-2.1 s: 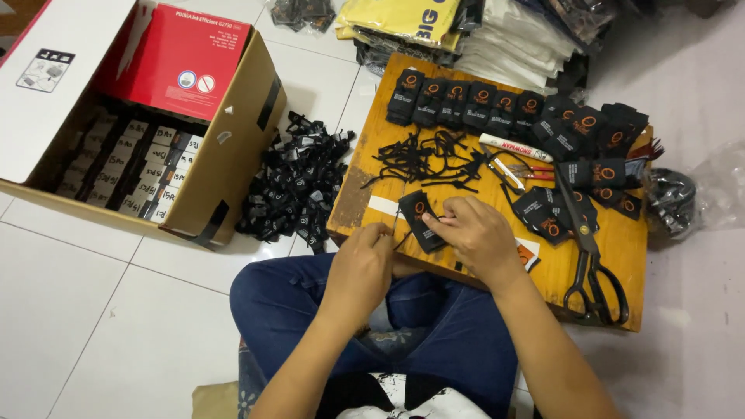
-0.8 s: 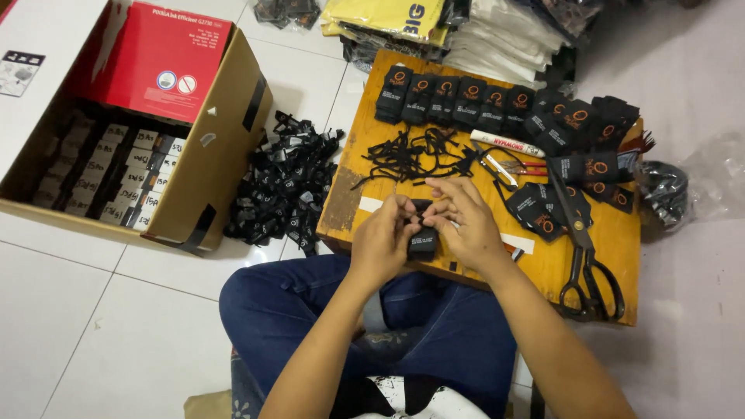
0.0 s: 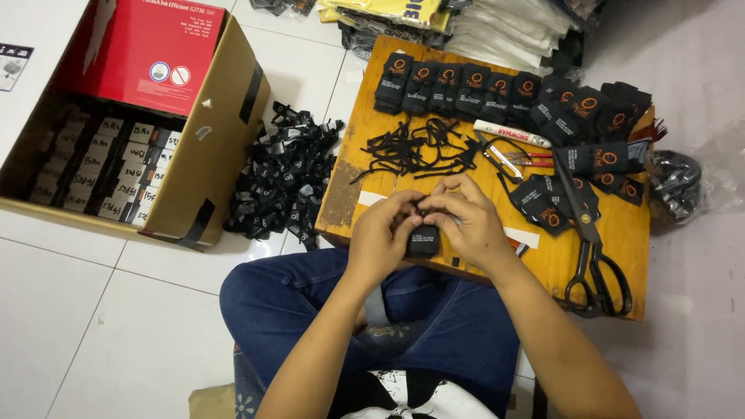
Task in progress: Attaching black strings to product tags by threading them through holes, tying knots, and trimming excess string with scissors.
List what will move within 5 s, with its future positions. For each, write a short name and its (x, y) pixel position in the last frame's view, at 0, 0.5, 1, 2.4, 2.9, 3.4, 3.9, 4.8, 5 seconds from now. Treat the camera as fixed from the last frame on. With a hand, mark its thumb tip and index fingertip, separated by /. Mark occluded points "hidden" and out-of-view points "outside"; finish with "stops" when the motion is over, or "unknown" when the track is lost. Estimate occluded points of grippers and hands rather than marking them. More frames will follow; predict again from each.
stack of black tags with black string: (423, 233) (422, 227) (422, 228) (423, 219) (421, 214) (420, 216) (415, 213) (422, 229) (417, 228)
left hand: (419, 222)/(419, 200) (421, 227)/(421, 220) (421, 225)/(417, 219) (418, 220)/(418, 221) (414, 222)/(413, 224) (403, 224)/(401, 224) (409, 211)/(410, 215) (417, 235)/(419, 228) (411, 234)/(413, 226)
right hand: (426, 214)/(421, 204) (428, 210)/(424, 214) (427, 213)/(426, 208) (428, 213)/(423, 214) (435, 210)/(437, 206) (429, 220)/(441, 227) (428, 226)/(438, 233) (425, 221)/(424, 221) (425, 226)/(420, 211)

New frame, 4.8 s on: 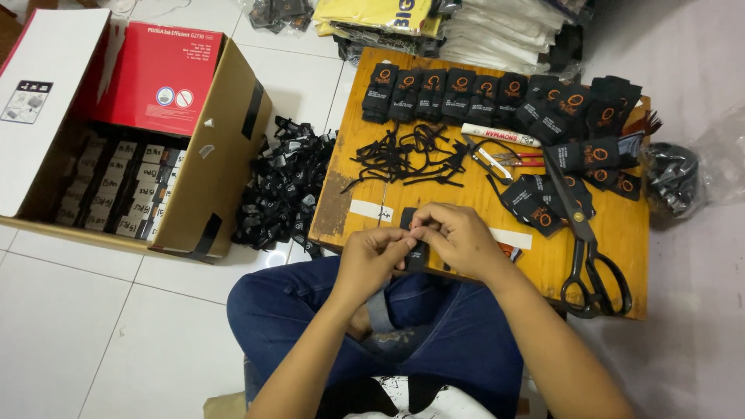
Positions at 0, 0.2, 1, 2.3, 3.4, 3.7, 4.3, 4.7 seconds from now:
left hand: (410, 244)/(413, 237) (404, 243)/(406, 235) (405, 243)/(406, 240) (401, 242)/(406, 236) (395, 244)/(398, 241) (391, 243)/(396, 244) (393, 245)/(395, 235) (403, 245)/(403, 233)
right hand: (415, 231)/(415, 230) (416, 236)/(410, 221) (413, 237)/(409, 237) (413, 237)/(413, 237) (417, 237)/(409, 233) (419, 236)/(412, 234) (428, 242)/(417, 226) (421, 231)/(416, 229)

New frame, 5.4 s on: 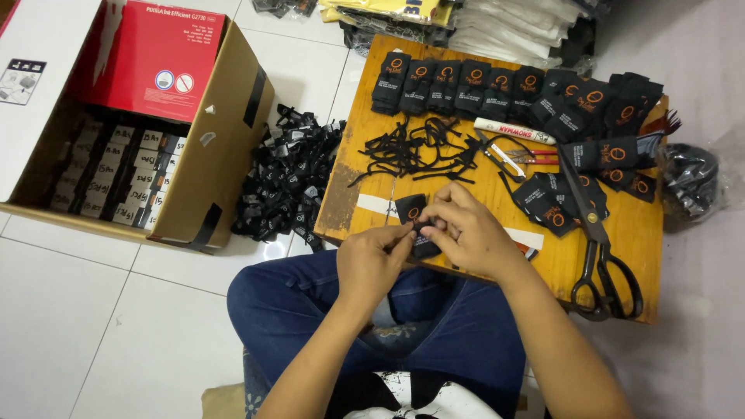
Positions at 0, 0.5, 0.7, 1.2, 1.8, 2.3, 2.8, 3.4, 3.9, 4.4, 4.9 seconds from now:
stack of black tags with black string: (417, 226) (415, 228) (415, 228) (416, 225) (421, 226) (412, 228) (413, 235) (416, 237) (431, 256) (432, 267) (433, 269)
white-handled thread snips: (503, 157) (503, 157) (503, 157) (503, 157) (495, 142) (519, 131) (440, 235) (453, 228) (447, 252) (446, 260) (445, 261)
left hand: (407, 236)/(408, 230) (408, 240)/(405, 233) (406, 240)/(405, 234) (400, 238)/(402, 231) (421, 240)/(422, 225) (408, 230)/(411, 224) (412, 239)/(411, 231) (415, 244)/(413, 234) (425, 261)/(426, 250) (428, 270)/(428, 261) (430, 272)/(430, 263)
right hand: (425, 230)/(425, 224) (428, 224)/(433, 231) (430, 224)/(435, 233) (441, 214)/(439, 218) (493, 156)/(498, 144) (529, 143)/(520, 133) (430, 243)/(425, 228) (464, 223)/(463, 242) (450, 243)/(461, 263) (455, 238)/(467, 276) (459, 239)/(473, 279)

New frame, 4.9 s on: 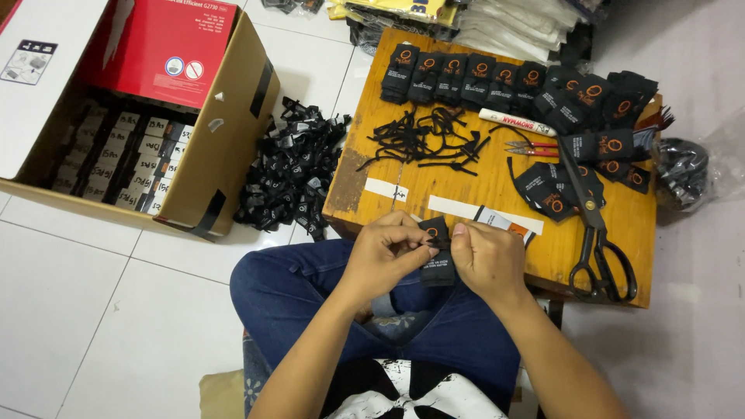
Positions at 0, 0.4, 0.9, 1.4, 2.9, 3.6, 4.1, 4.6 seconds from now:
stack of black tags with black string: (435, 251) (436, 250) (428, 227) (424, 256) hidden hidden (432, 270) (432, 269)
white-handled thread snips: (448, 242) (452, 242) (479, 227) (480, 228) (462, 263) stops
left hand: (433, 254)/(433, 245) (433, 251)/(433, 242) (424, 232)/(425, 220) (430, 259)/(428, 241) unknown
right hand: (461, 221)/(473, 261) (464, 218)/(472, 256) (438, 242)/(465, 248) (446, 248)/(472, 252) (478, 239)/(493, 274) (479, 242)/(489, 280) stops

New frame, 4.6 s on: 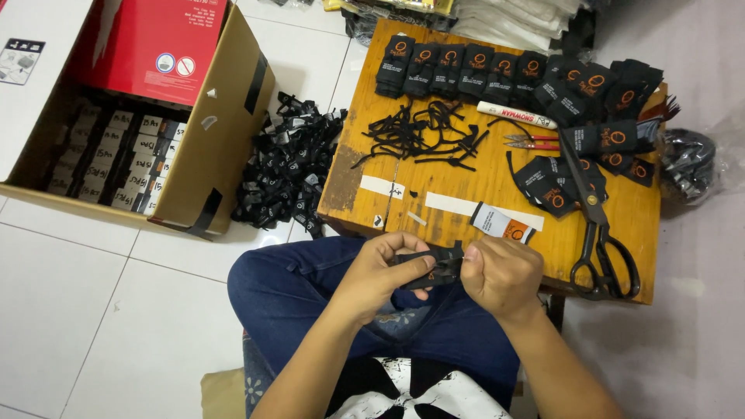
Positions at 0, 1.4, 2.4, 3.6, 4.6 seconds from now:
stack of black tags with black string: (428, 267) (428, 268) (433, 265) (434, 254) (438, 248)
white-handled thread snips: (454, 264) (452, 268) (468, 254) (511, 236) (517, 234)
left hand: (431, 264)/(430, 257) (431, 264)/(430, 257) (425, 263)/(424, 255) (436, 253)/(430, 234) (425, 258)/(426, 244)
right hand: (473, 239)/(483, 276) (471, 236)/(483, 277) (485, 235)/(487, 273) (456, 244)/(497, 261) (465, 238)/(508, 256)

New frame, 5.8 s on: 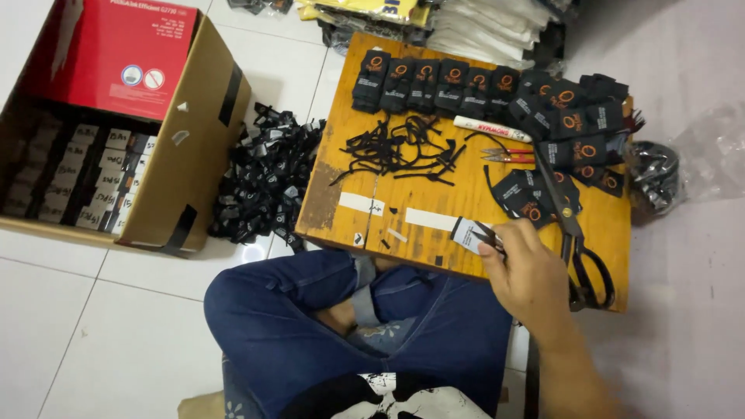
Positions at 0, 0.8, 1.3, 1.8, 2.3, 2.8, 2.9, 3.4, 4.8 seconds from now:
white-handled thread snips: (491, 239) (603, 251) (606, 263) stops
black tag with white and orange back: (473, 235) (482, 273) (394, 265) (427, 208) (418, 210) (420, 215) (423, 212) (432, 215) (436, 230)
black tag with orange logo: (512, 193) (512, 193) (512, 193) (515, 208) (461, 254) (431, 210) (432, 207) (434, 212) (437, 236)
left hand: (424, 416)/outside (474, 284)/(480, 257) (394, 273)/(401, 263) (426, 210)/(429, 198) (416, 205)/(422, 195) (424, 217)/(427, 203) (423, 219)/(427, 205) (430, 221)/(430, 210) (427, 214)/(425, 207)
right hand: (483, 245)/(494, 232) (604, 260)/(613, 246) (601, 248)/(613, 222) (553, 218)/(540, 206) (457, 235)/(463, 204) (429, 205)/(440, 191) (432, 203)/(443, 191) (437, 206)/(447, 200) (437, 204)/(441, 198)

